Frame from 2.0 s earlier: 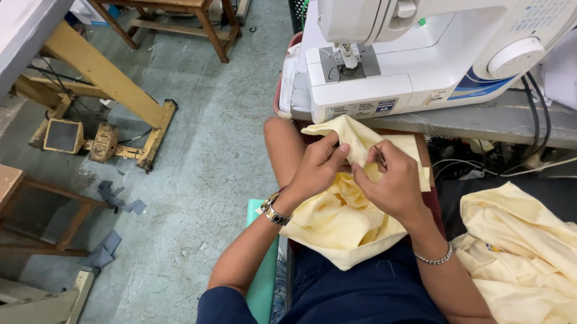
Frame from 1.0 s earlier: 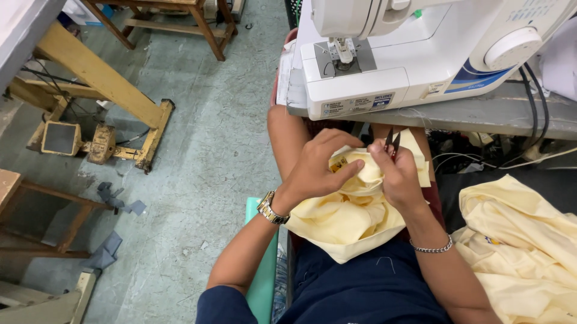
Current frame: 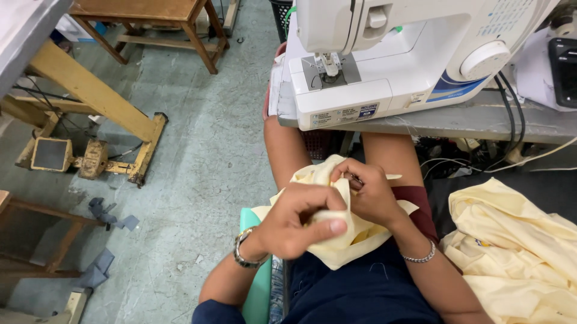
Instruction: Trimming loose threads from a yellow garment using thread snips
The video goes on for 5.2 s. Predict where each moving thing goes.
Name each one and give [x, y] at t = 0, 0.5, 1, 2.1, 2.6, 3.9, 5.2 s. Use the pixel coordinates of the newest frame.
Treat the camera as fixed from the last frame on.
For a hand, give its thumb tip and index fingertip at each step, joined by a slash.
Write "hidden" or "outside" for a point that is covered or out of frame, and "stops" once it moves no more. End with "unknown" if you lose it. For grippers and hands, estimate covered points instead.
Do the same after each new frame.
pale yellow shirt: [347, 216] [337, 193] [310, 212] [388, 192] [356, 200] [344, 197] [345, 199]
red-handled thread snips: [355, 183] [367, 186] [380, 189] hidden [362, 162] [352, 169] [351, 175]
right hand: [331, 194]/[332, 181] [383, 138]/[384, 138] [354, 201]/[357, 191] [513, 164]/[552, 127] [338, 178]/[349, 158] [335, 166]/[338, 155] [339, 170]/[348, 171]

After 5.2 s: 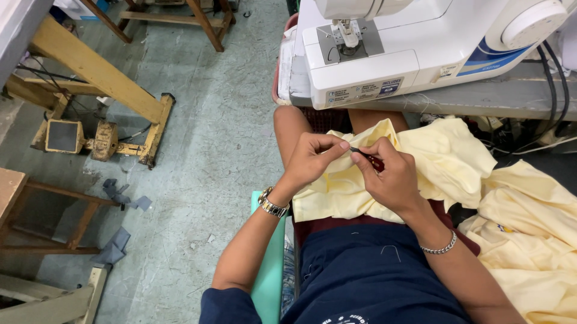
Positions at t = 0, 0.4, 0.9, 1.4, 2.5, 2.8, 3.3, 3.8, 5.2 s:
pale yellow shirt: [362, 184] [362, 183] [368, 181] [367, 183] [363, 183] [362, 183] [364, 182] [364, 183] [380, 175]
red-handled thread snips: [370, 159] [371, 158] [386, 151] [385, 159] [370, 156] [374, 157] [379, 158] [373, 159] [402, 147]
left hand: [348, 144]/[353, 148] [346, 143]/[351, 148] [348, 152]/[349, 151] [349, 156]/[353, 140] [353, 155]/[357, 147] [349, 149]/[354, 144] [342, 143]/[347, 143] [343, 146]/[349, 146] [353, 160]/[362, 161]
right hand: [356, 154]/[366, 154] [356, 153]/[367, 154] [363, 148]/[377, 127] [367, 153]/[365, 158] [361, 154]/[369, 151] [363, 156]/[370, 153] [368, 153]/[376, 151] [362, 154]/[370, 152] [412, 149]/[394, 143]

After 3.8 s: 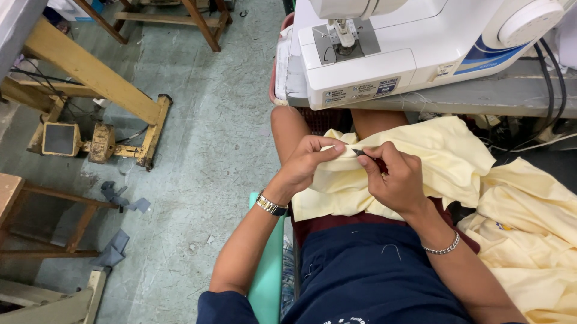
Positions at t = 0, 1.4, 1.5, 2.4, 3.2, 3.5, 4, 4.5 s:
pale yellow shirt: [362, 183] [378, 175] [377, 176] [366, 182] [367, 182] [367, 176] [375, 172] [379, 173]
red-handled thread snips: [371, 159] [400, 147] [398, 149] [378, 163] [382, 163] [387, 155] [406, 157] [411, 149]
left hand: [341, 146]/[347, 146] [351, 161]/[360, 161] [348, 155]/[358, 154] [350, 157]/[357, 148] [350, 150]/[361, 146] [335, 145]/[342, 141] [332, 155]/[348, 141] [354, 161]/[358, 157]
right hand: [360, 154]/[368, 152] [410, 149]/[393, 143] [396, 150]/[394, 142] [363, 163]/[377, 155] [368, 158]/[380, 157] [368, 154]/[386, 133] [396, 146]/[392, 159] [404, 147]/[410, 135]

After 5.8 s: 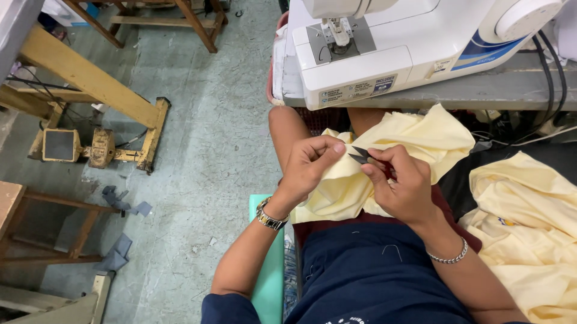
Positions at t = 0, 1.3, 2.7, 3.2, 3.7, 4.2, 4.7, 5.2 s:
pale yellow shirt: [362, 178] [360, 177] [359, 167] [367, 174] [370, 175] [371, 173] [359, 177] [359, 174]
red-handled thread snips: [371, 161] [378, 166] [386, 155] [386, 159] [386, 164] [392, 157] [377, 166] [385, 164]
left hand: [341, 144]/[346, 148] [337, 139]/[344, 145] [315, 137]/[317, 136] [345, 155]/[343, 137] [356, 178]/[355, 163] [346, 156]/[356, 148] [349, 159]/[352, 140] [342, 157]/[345, 137]
right hand: [363, 163]/[374, 156] [371, 164]/[376, 162] [361, 154]/[378, 147] [380, 157]/[380, 160] [376, 163]/[377, 167] [394, 160]/[383, 154] [366, 164]/[370, 161] [366, 163]/[377, 157]

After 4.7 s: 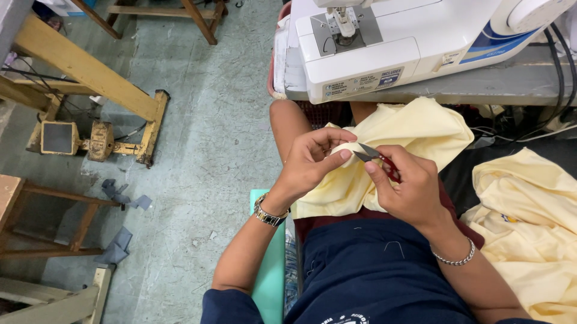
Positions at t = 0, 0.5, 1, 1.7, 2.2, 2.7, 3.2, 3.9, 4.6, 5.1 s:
pale yellow shirt: [362, 173] [362, 170] [377, 161] [365, 173] [364, 172] [364, 172] [371, 168] [370, 161] [381, 158] [366, 189]
red-handled thread snips: [380, 161] [389, 159] [410, 166] [382, 166] [385, 164] [385, 163] [394, 155] [410, 156] [459, 175] [527, 201]
left hand: [352, 154]/[355, 134] [345, 152]/[348, 132] [362, 170]/[368, 165] [352, 146]/[359, 148] [348, 144]/[356, 145] [354, 145]/[362, 151] [350, 144]/[358, 150] [336, 130]/[341, 136] [353, 162]/[357, 164] [277, 170]/[289, 178]
right hand: [369, 160]/[373, 156] [369, 158]/[381, 152] [406, 167]/[402, 174] [376, 164]/[382, 160] [376, 160]/[385, 157] [376, 158]/[385, 156] [389, 149]/[393, 147] [391, 147]/[400, 147] [397, 156]/[414, 151] [451, 181]/[495, 205]

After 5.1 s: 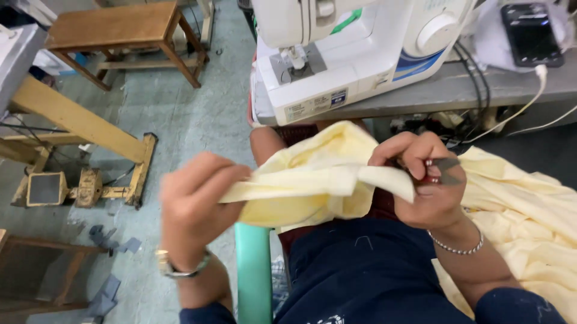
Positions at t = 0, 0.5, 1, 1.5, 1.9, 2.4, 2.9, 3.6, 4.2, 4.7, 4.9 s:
pale yellow shirt: [316, 178] [260, 158] [317, 180] [247, 188] [336, 223] [318, 227] [325, 227] [316, 229] [318, 229] stops
red-handled thread snips: [433, 171] [461, 22] [382, 129] [440, 208] [372, 184] [327, 168] [348, 171] [340, 176] [340, 176] [343, 173] [344, 169]
left hand: [246, 172]/[254, 176] [121, 44]/[126, 41] [305, 114]/[286, 116] [185, 12]/[160, 19] [322, 154]/[322, 155] [322, 155]/[322, 160] [330, 163]/[328, 157] [327, 165]/[326, 159] [326, 166]/[328, 159] [329, 165]/[332, 148] [333, 162]/[331, 153]
right hand: [380, 165]/[413, 179] [371, 32]/[431, 25] [336, 160]/[373, 137] [391, 240]/[442, 218] [413, 198]/[430, 194] [333, 159]/[317, 177] [353, 159]/[332, 172] [343, 168]/[326, 179] [342, 170]/[325, 178] [344, 166]/[333, 173] [347, 162]/[335, 169]

